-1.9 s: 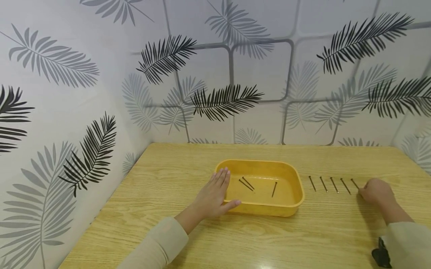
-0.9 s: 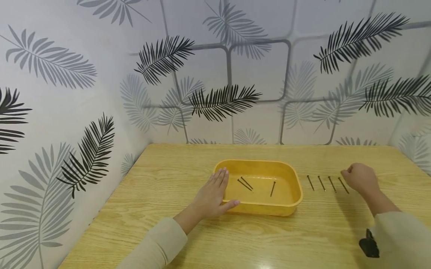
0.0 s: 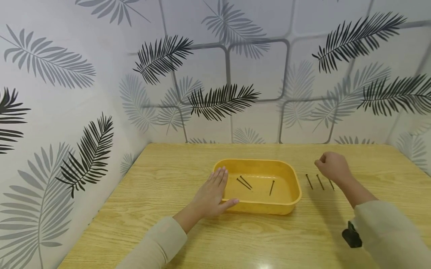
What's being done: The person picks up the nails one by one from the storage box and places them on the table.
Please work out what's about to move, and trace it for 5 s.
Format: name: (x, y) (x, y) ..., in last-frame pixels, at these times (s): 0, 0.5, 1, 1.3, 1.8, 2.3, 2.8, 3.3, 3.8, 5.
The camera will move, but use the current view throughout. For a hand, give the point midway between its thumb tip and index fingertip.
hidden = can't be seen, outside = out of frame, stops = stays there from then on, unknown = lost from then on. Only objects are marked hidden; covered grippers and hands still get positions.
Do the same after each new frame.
dark metal nail: (246, 182) (246, 182) (246, 182) (246, 182) (246, 182) (246, 182) (246, 182) (244, 182) (244, 182) (261, 163)
right hand: (314, 163) (299, 161) (284, 161) (273, 163) (259, 171) (248, 176) (248, 180) (249, 180) (251, 181) (265, 168)

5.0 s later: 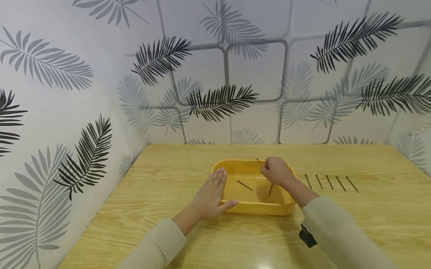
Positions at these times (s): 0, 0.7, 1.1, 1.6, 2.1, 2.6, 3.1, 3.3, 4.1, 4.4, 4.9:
dark metal nail: (260, 164) (278, 158) (285, 158) (297, 160) (304, 167) (309, 177) (313, 190) (314, 194) (317, 200) (317, 200) (313, 201)
right hand: (264, 168) (278, 164) (284, 164) (295, 166) (301, 173) (307, 183) (310, 194) (311, 198) (313, 202) (312, 202) (308, 195)

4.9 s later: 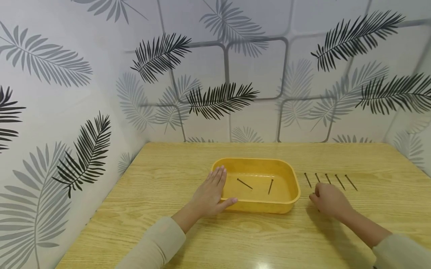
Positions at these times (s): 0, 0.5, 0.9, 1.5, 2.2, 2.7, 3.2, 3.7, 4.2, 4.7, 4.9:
dark metal nail: (271, 187) (271, 187) (271, 187) (271, 187) (269, 190) (267, 183) (267, 182) (267, 178) (267, 172) (272, 165) (278, 163)
right hand: (307, 193) (291, 174) (273, 173) (268, 178) (268, 182) (267, 183) (267, 183) (267, 178) (269, 174) (275, 169) (279, 168)

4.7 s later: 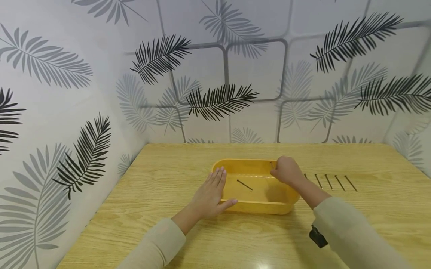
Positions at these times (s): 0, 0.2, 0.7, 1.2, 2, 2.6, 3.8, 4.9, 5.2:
dark metal nail: (272, 166) (277, 164) (291, 165) (304, 168) (318, 180) (325, 192) (325, 200) hidden hidden
right hand: (275, 169) (279, 169) (290, 169) (301, 173) (314, 185) (321, 196) (323, 201) (285, 172) (277, 171)

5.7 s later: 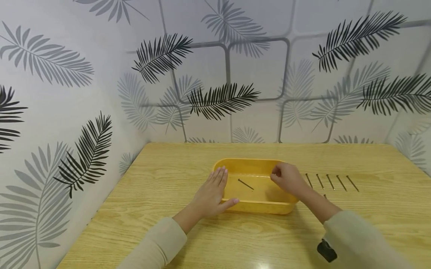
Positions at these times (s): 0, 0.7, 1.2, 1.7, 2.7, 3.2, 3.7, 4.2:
dark metal nail: (246, 184) (246, 184) (246, 184) (244, 184) (245, 185) (248, 182) (254, 173) (263, 168)
right hand: (269, 173) (256, 176) (249, 180) (247, 184) (249, 183) (253, 184) (258, 176) (268, 171)

